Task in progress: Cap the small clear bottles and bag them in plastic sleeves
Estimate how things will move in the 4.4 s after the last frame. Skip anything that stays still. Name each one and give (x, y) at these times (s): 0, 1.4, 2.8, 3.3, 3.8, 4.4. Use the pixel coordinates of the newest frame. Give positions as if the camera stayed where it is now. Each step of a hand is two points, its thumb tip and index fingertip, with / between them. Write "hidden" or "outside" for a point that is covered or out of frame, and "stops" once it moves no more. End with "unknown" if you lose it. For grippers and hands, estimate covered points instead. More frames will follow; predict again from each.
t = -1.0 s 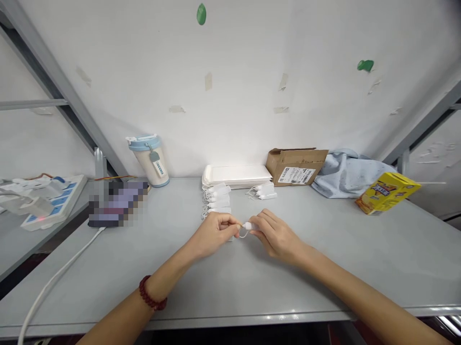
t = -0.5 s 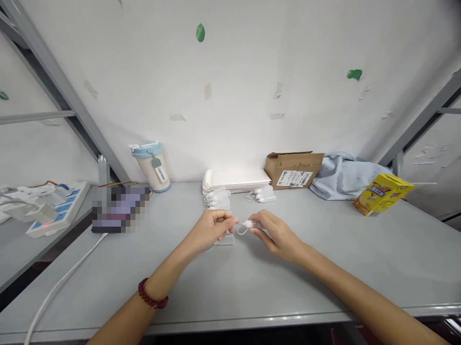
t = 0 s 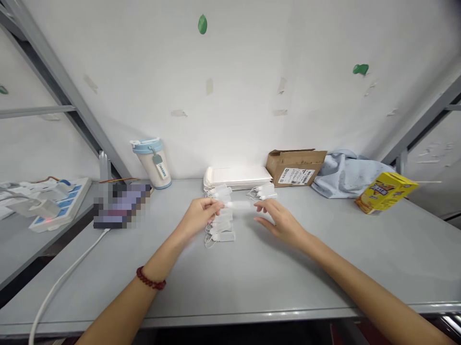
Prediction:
small clear dropper bottle: hidden hidden (267, 194) (264, 195) (254, 208) (251, 212)
left hand: (225, 203)/(221, 213) (208, 195)/(209, 200) unknown
right hand: (258, 218)/(253, 208) (272, 198)/(264, 191) (274, 191)/(269, 198) (270, 194)/(266, 205) (262, 205)/(261, 218) (260, 208)/(258, 219)

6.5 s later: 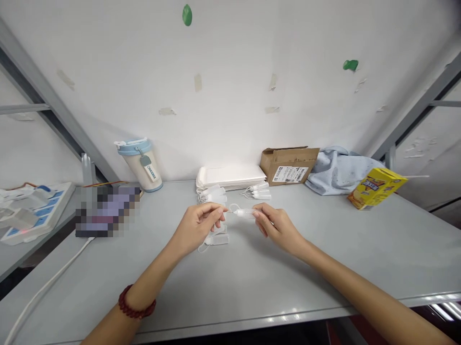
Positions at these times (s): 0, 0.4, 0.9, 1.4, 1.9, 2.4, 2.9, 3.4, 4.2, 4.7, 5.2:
small clear dropper bottle: (246, 214) (245, 217) (245, 219) (224, 202) (218, 206) (218, 206) (218, 206) hidden hidden hidden hidden
small clear dropper bottle: hidden hidden hidden hidden (262, 195) (262, 195) (262, 197) (255, 196) (245, 210) stops
left hand: (225, 209)/(229, 216) (229, 216)/(229, 223) (231, 218)/(231, 225) (209, 200)/(207, 208) (207, 203)/(202, 213) (205, 206)/(202, 214) (198, 200)/(202, 202) (214, 202)/(215, 210) (223, 209)/(221, 221) stops
right hand: (255, 211)/(253, 220) (254, 213)/(254, 224) (254, 213)/(259, 228) (264, 201)/(263, 203) (268, 202)/(263, 196) (267, 201)/(262, 196) (267, 201)/(262, 197) (263, 199)/(260, 196) (257, 212)/(252, 206) stops

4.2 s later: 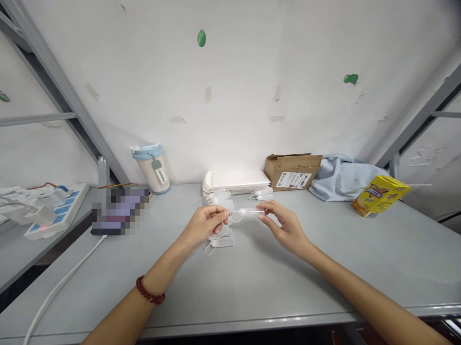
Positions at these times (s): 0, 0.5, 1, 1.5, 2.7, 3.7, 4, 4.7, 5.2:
left hand: (229, 212)/(227, 223) (231, 213)/(230, 224) (231, 213)/(230, 224) (232, 213)/(230, 224) (232, 213)/(229, 225) (232, 214)/(229, 225) (231, 213)/(228, 225) (232, 215)/(230, 225) (236, 220)/(232, 230)

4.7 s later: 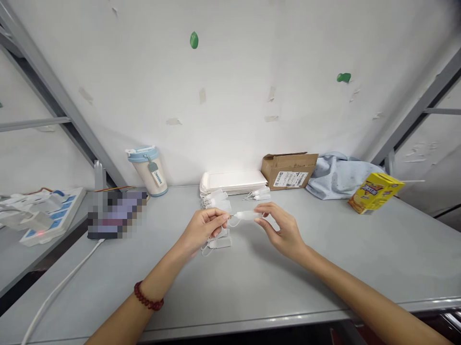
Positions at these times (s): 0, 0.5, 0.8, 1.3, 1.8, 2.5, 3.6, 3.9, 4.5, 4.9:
small clear dropper bottle: (248, 216) (248, 220) (247, 222) (248, 215) (248, 219) (247, 224) (246, 219) (244, 223) (242, 227) (217, 210)
left hand: (229, 216)/(227, 226) (232, 220)/(229, 231) (233, 222)/(231, 231) (229, 216)/(228, 229) (232, 222)/(232, 235) (231, 228)/(236, 236) (228, 223)/(234, 227) (231, 224)/(231, 234) (229, 225)/(226, 236) (202, 208)/(199, 219)
right hand: (260, 218)/(254, 212) (260, 219)/(253, 215) (259, 222)/(253, 218) (262, 216)/(257, 213) (259, 220)/(254, 216) (258, 224)/(253, 220) (257, 219)/(253, 216) (254, 223)/(251, 219) (249, 230)/(248, 226) (260, 211)/(258, 197)

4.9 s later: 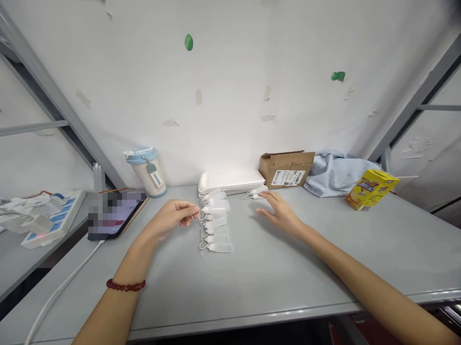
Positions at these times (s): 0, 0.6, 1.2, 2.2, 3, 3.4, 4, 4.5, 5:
small clear dropper bottle: hidden hidden hidden hidden (261, 201) (252, 209) (246, 215) stops
left hand: (201, 208)/(198, 219) (205, 211)/(202, 222) (206, 212)/(200, 222) (208, 213)/(204, 222) (206, 205)/(204, 213) (226, 214)/(229, 214) (227, 216)/(227, 222) stops
right hand: (258, 210)/(256, 196) (262, 207)/(258, 197) (262, 206)/(258, 196) (263, 202)/(256, 191) (268, 193)/(263, 190) (262, 202)/(256, 213) (257, 209)/(248, 214) stops

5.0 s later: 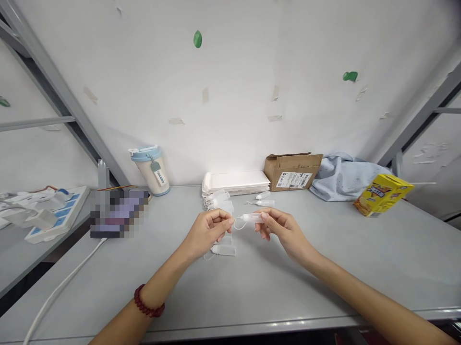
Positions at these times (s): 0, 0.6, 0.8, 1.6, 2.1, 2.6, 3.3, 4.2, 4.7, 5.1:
small clear dropper bottle: (251, 218) (251, 222) (250, 223) (249, 225) (249, 225) (249, 230) (220, 205) (222, 206) (222, 206) hidden
small clear dropper bottle: (266, 202) (266, 202) (266, 202) (266, 202) (266, 202) (266, 202) (266, 202) (269, 209) (265, 210) (253, 225)
left hand: (234, 219)/(233, 226) (237, 224)/(234, 229) (237, 226)/(235, 232) (236, 229)/(235, 234) (237, 228)/(236, 235) (236, 231)/(236, 239) (208, 198)/(208, 203) (209, 199)/(209, 202) (211, 200)/(212, 197) (230, 210)/(232, 208)
right hand: (263, 213)/(254, 219) (261, 215)/(257, 226) (260, 216)/(254, 225) (256, 221)/(250, 226) (256, 221)/(249, 225) (252, 233)/(245, 229) (268, 213)/(261, 202) (271, 211)/(263, 209) (263, 211)/(260, 210) (257, 223)/(251, 231)

